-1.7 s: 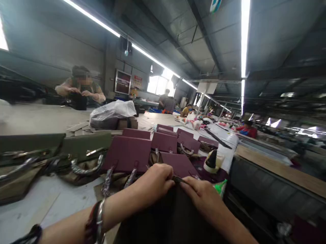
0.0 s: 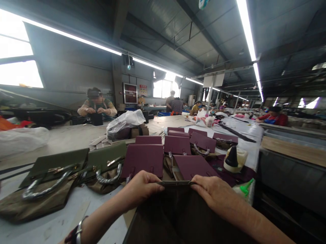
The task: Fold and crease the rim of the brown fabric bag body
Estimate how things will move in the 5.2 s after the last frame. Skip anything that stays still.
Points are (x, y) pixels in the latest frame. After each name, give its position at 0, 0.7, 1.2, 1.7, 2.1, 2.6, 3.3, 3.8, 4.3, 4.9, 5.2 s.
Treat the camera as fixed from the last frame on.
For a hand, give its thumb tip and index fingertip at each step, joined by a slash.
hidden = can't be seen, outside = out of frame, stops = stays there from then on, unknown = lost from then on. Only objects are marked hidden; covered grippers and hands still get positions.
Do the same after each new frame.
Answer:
brown fabric bag body: (176, 213) (180, 206) (177, 212) (172, 216) (172, 216) (172, 217) (181, 217) (187, 213) (188, 210) (188, 204) (190, 201)
left hand: (166, 189)/(164, 194) (171, 182)/(169, 186) (171, 185)/(168, 189) (168, 186)/(167, 190) (168, 185)/(167, 190) (169, 191)/(177, 191) (169, 184)/(174, 186) (175, 188)/(181, 182) (178, 182)/(179, 186) (177, 179)/(178, 184) (176, 177)/(177, 179)
right hand: (193, 184)/(195, 192) (195, 182)/(195, 183) (191, 183)/(183, 179) (186, 184)/(182, 183) (184, 185)/(181, 187) (182, 188)/(183, 194) (187, 185)/(184, 176) (190, 183)/(188, 183) (190, 185)/(190, 183) (189, 181)/(193, 187) (190, 182)/(190, 181)

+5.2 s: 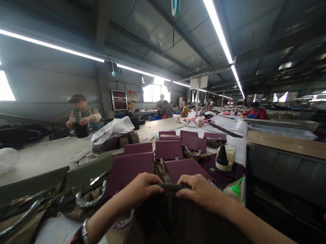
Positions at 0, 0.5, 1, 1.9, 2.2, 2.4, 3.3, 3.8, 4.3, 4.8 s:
brown fabric bag body: (178, 218) (183, 222) (183, 227) (180, 221) (180, 225) (178, 225) (180, 216) (180, 215) (179, 218) (185, 222)
left hand: (162, 191)/(165, 193) (164, 190)/(164, 192) (163, 194)/(164, 193) (162, 190)/(162, 188) (161, 191)/(162, 190) (161, 190)/(161, 190) (168, 185)/(169, 187) (168, 185)/(169, 187) (167, 189)/(170, 188) (172, 193)/(176, 193)
right hand: (178, 195)/(178, 192) (180, 191)/(184, 199) (182, 191)/(186, 199) (176, 187)/(174, 183) (171, 192)/(174, 190) (173, 194)/(175, 193) (175, 196)/(178, 194) (172, 188)/(177, 195) (176, 194)/(177, 195) (177, 194)/(179, 196)

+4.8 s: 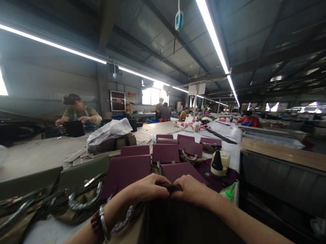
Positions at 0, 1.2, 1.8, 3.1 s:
brown fabric bag body: (181, 222) (187, 230) outside outside
left hand: (169, 194)/(172, 194) (172, 188)/(168, 193) (151, 215)/(156, 193) (146, 218)/(153, 209)
right hand: (173, 195)/(175, 198) (179, 192)/(180, 196) (177, 195)/(181, 196) (193, 209)/(182, 199)

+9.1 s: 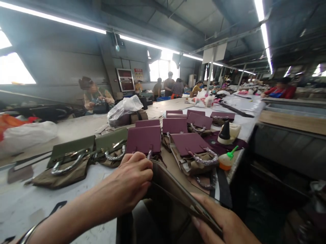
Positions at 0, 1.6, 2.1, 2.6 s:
brown fabric bag body: (160, 210) (162, 200) (162, 195) (163, 201)
left hand: (149, 181)/(148, 189) (160, 164)/(157, 167) (161, 164)/(156, 168) (161, 161)/(158, 168)
right hand: (195, 220)/(181, 199) (191, 202)/(192, 214) unknown

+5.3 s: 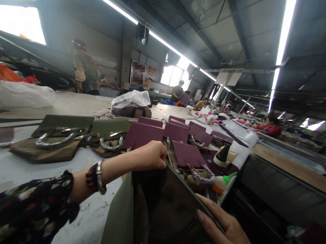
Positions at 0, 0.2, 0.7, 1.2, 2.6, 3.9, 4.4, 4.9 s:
brown fabric bag body: (158, 209) (157, 210) (159, 212) (160, 204) (172, 197) (158, 192) (154, 192) (150, 189)
left hand: (163, 166)/(160, 166) (163, 165)/(160, 166) (163, 166)/(160, 166) (163, 165)/(160, 166) (169, 163)/(168, 164) (162, 164)/(161, 165) (161, 164)/(159, 165) (159, 163)/(158, 165)
right hand: (198, 212)/(190, 195) (198, 206)/(187, 197) (195, 208)/(184, 205) (202, 198)/(187, 212) (198, 197)/(204, 212) (179, 183)/(179, 194) (172, 178)/(178, 192) (168, 175)/(179, 186)

